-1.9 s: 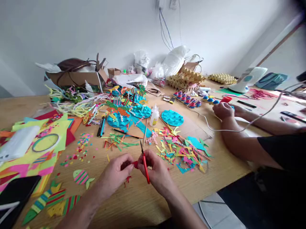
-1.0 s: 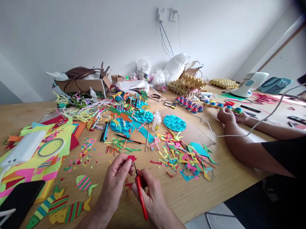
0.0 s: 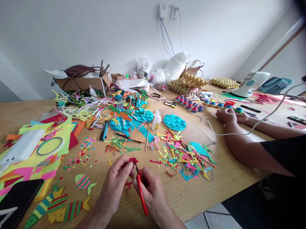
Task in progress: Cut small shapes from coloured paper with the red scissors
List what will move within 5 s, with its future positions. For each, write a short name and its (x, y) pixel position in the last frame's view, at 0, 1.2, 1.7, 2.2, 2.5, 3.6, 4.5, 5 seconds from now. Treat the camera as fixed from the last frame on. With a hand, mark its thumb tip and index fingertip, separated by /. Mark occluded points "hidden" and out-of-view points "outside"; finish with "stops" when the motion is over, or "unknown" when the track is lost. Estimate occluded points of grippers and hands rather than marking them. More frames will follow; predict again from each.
red-handled scissors: (141, 188) (142, 192) (143, 193) (143, 193) stops
small red paper piece: (133, 160) (132, 166) (132, 169) (130, 168) (129, 169) (130, 173) stops
left hand: (133, 163)/(135, 167) (133, 166)/(133, 172) (133, 169)/(133, 175) (130, 167)/(130, 172) (131, 169)/(130, 174) (131, 171)/(130, 175) unknown
right hand: (133, 178)/(140, 186) (134, 184)/(144, 192) (134, 185)/(146, 194) (134, 186)/(146, 194) (135, 188)/(145, 194) (135, 190)/(145, 197) stops

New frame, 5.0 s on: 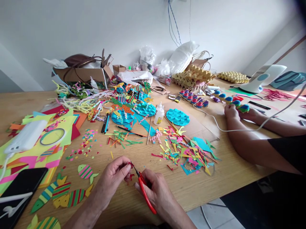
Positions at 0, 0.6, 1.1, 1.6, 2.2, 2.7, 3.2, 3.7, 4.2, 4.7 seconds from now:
red-handled scissors: (142, 187) (142, 187) (142, 188) (142, 190) (142, 189) (152, 181) (143, 170) (143, 168) (140, 185) (138, 188)
small red paper piece: (131, 165) (130, 163) (131, 166) (132, 167) (131, 167) (129, 167) (135, 171) (134, 169) (126, 161) (128, 162)
left hand: (132, 165)/(131, 171) (132, 164)/(131, 170) (132, 168)/(131, 176) (133, 170)/(132, 177) (130, 168)/(130, 175) (130, 167)/(130, 172) (133, 171)/(134, 179) (132, 169)/(132, 179) (125, 162)/(126, 169) (129, 164)/(129, 170)
right hand: (135, 183)/(145, 189) (135, 182)/(146, 189) (135, 184)/(144, 189) (135, 185)/(145, 190) (135, 185)/(147, 191) (142, 179)/(150, 182) (139, 172)/(141, 171) (137, 170)/(140, 169) (133, 179)/(140, 184) (130, 179)/(138, 185)

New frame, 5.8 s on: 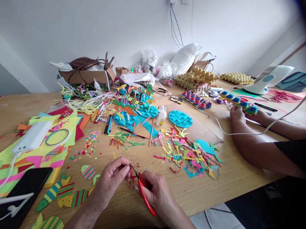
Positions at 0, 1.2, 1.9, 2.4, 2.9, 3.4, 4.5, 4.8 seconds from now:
red-handled scissors: (142, 190) (143, 191) (144, 191) (143, 175) (147, 171) (144, 182) (141, 190) (141, 191)
small red paper piece: (130, 167) (130, 167) (129, 167) (135, 176) (134, 173) (131, 170) stops
left hand: (129, 166)/(131, 172) (130, 166)/(130, 173) (129, 166)/(129, 173) (134, 176)/(131, 185) (132, 171)/(133, 181) (132, 169)/(131, 177) (131, 169)/(134, 173) (131, 169)/(133, 174)
right hand: (134, 185)/(146, 190) (133, 185)/(147, 191) (135, 188)/(148, 193) (137, 175)/(140, 176) (135, 173)/(141, 171) (137, 176)/(142, 182) (134, 185)/(141, 192) (133, 186)/(143, 193)

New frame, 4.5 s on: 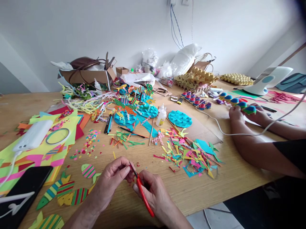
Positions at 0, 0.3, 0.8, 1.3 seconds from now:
red-handled scissors: (141, 188) (141, 189) (143, 186) (150, 187)
small red paper piece: (131, 167) (130, 168) (123, 165) hidden
left hand: (131, 167)/(133, 171) (131, 168)/(133, 172) (124, 164)/(122, 170) (79, 149)/(76, 155)
right hand: (133, 183)/(140, 191) (133, 185)/(142, 192) (139, 181)/(146, 187) (146, 180)/(152, 188)

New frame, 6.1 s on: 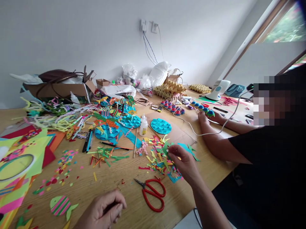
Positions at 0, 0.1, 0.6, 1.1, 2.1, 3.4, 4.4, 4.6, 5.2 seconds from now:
red-handled scissors: (152, 191) (152, 191) (152, 191) (152, 191) (150, 215) (147, 213) (147, 202) (145, 203) (144, 202)
green paper piece: (166, 149) (160, 154) (144, 164) (130, 162) (110, 178) (118, 176) (124, 175) (124, 175) (131, 180)
left hand: (123, 205)/(123, 210) (131, 197)/(133, 196) (142, 167)/(141, 172) (130, 165)/(127, 168) (114, 184)/(111, 184) (124, 179)/(120, 180) (129, 179)/(126, 182) (128, 178)/(125, 183) (134, 182)/(133, 189)
right hand: (169, 153)/(168, 152) (164, 157)/(162, 155) (152, 168)/(149, 166) (168, 166)/(166, 167) (146, 227)/(145, 224) (140, 207)/(147, 216) (141, 194)/(146, 205) (139, 198)/(143, 207) (136, 195)/(141, 208)

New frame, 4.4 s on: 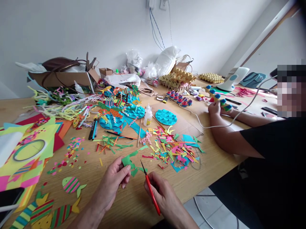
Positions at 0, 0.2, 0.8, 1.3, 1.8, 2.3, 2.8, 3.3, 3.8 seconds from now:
red-handled scissors: (150, 187) (148, 188) (147, 187) (152, 187) (141, 166) (140, 188) (135, 192) (135, 190) (138, 187)
green paper piece: (128, 162) (128, 162) (135, 167) (127, 162) (130, 172) (120, 162) (121, 165) (122, 166) (128, 168)
left hand: (133, 166)/(130, 168) (132, 165)/(129, 169) (138, 169)/(136, 174) (130, 166)/(126, 170) (129, 175)/(125, 181) (119, 165)/(115, 172) (120, 168)/(118, 174) (122, 167)/(120, 175) (129, 168)/(127, 175)
right hand: (144, 180)/(149, 189) (143, 183)/(146, 191) (140, 180)/(144, 192) (145, 178)/(149, 188) (130, 173)/(138, 165) (134, 184)/(142, 189) (130, 184)/(136, 193) (131, 184)/(139, 194) (133, 180)/(140, 189)

